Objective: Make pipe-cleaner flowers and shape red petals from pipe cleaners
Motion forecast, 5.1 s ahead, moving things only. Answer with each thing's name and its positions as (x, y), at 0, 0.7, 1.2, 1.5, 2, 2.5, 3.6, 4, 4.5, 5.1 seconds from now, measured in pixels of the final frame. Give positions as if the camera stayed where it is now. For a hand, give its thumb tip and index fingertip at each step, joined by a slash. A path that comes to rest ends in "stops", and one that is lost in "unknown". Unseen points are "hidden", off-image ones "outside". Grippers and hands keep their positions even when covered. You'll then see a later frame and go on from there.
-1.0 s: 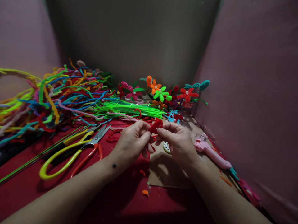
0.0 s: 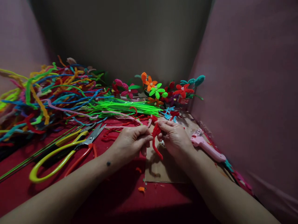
red pipe-cleaner petal: (156, 132) (154, 133) (152, 125) (154, 125) (151, 125) (153, 130) (151, 131) (151, 131) (149, 129) (145, 135)
left hand: (153, 138)/(151, 144) (155, 136)/(154, 147) (153, 131)/(151, 133) (150, 135)/(150, 136) (151, 131)/(148, 136) (154, 137)/(150, 144) (152, 138)/(149, 143) (154, 137)/(149, 146) (153, 133)/(147, 143) (147, 126)/(147, 126)
right hand: (157, 122)/(157, 125) (155, 122)/(154, 125) (151, 131)/(153, 133) (154, 135)/(155, 137) (152, 134)/(152, 134) (154, 125)/(154, 133) (153, 124)/(151, 127) (154, 126)/(152, 128) (156, 122)/(156, 126) (145, 132)/(144, 140)

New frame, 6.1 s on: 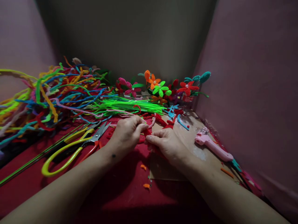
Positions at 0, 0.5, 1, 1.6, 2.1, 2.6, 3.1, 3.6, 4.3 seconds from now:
red pipe-cleaner petal: (147, 133) (149, 136) (139, 144) (150, 126) (150, 130) (147, 124) (153, 116) (155, 117) (162, 117)
left hand: (147, 126)/(146, 131) (154, 130)/(149, 136) (143, 117)/(140, 124) (155, 130)/(152, 134) (152, 125)/(152, 129) (153, 125)/(149, 127) (149, 125)/(145, 132) (152, 125)/(148, 127) (153, 138)/(148, 146)
right hand: (146, 138)/(150, 149) (148, 137)/(150, 146) (145, 146)/(151, 154) (150, 137)/(153, 145) (148, 139)/(154, 147) (146, 137)/(149, 140) (147, 122)/(153, 125) (150, 126)/(152, 126) (157, 121)/(159, 126)

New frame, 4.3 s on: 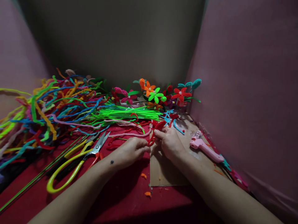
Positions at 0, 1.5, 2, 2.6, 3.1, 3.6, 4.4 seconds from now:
left hand: (151, 148)/(147, 155) (149, 138)/(148, 141) (152, 135)/(150, 138) (150, 139)/(147, 143) (153, 138)/(151, 139) (152, 139)/(150, 144) (151, 140)/(148, 146)
right hand: (154, 131)/(156, 135) (153, 139)/(155, 141) (155, 134)/(157, 138) (154, 135)/(154, 139) (155, 133)/(158, 137) (153, 135)/(152, 137) (153, 135)/(153, 137)

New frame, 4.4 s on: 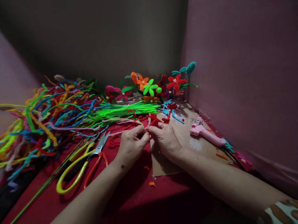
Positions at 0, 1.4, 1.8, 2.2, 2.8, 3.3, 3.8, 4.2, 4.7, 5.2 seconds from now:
red pipe-cleaner petal: (154, 124) (146, 127) (163, 122) (164, 125) (164, 125) (164, 125) hidden hidden hidden hidden
long red pipe cleaner: (113, 140) hidden hidden hidden hidden (140, 123) (156, 131) (159, 130) (153, 124) (151, 121)
left hand: (148, 134)/(146, 140) (145, 129)/(145, 131) (158, 120)/(159, 121) (141, 131)/(141, 134) (129, 147)/(129, 151) (135, 134)/(135, 136) (154, 138)/(154, 144) (153, 139)/(149, 147) (144, 137)/(146, 138) (143, 138)/(142, 139)
right hand: (149, 128)/(150, 131) (133, 160)/(140, 164) (133, 166)/(141, 167) (133, 181)/(143, 180) (134, 175)/(143, 176) (142, 131)/(137, 129) (160, 112)/(160, 115) (167, 106)/(166, 108) (146, 130)/(145, 131) (152, 124)/(150, 122)

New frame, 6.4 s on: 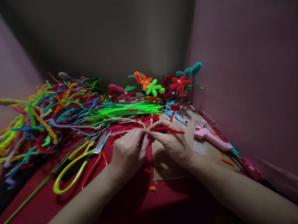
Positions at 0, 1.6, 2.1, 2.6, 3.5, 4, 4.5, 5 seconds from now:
long red pipe cleaner: (154, 130) (148, 134) (148, 133) (149, 137) (151, 140) (148, 140) (149, 136) (148, 124)
scissors with yellow and orange handles: (94, 155) hidden hidden (119, 164) (126, 162) (115, 157) (106, 155) (95, 152)
right hand: (149, 132)/(150, 131) (149, 130)/(148, 135) (150, 131)/(150, 133) (150, 137)/(148, 138) (149, 145)/(148, 144) (148, 142)/(146, 143) (149, 137)/(149, 132) (155, 124)/(154, 125)

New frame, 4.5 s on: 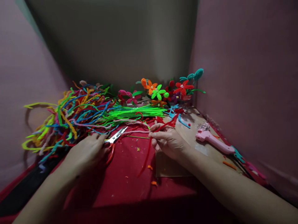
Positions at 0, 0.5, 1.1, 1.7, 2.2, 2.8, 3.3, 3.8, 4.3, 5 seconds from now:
long red pipe cleaner: (151, 134) (151, 124) (149, 122) (152, 122) (152, 132) (149, 130) (146, 133) (144, 127) (144, 125) (149, 132)
scissors with yellow and orange handles: (116, 149) (107, 146) stops
right hand: (151, 135)/(152, 131) (157, 124)/(157, 125) (165, 117)/(165, 117) (165, 117)/(162, 117) (166, 120)/(160, 115) (153, 127)/(151, 129) (151, 135)/(147, 132) (165, 116)/(162, 126) (161, 121)/(154, 120) (149, 133)/(148, 139)

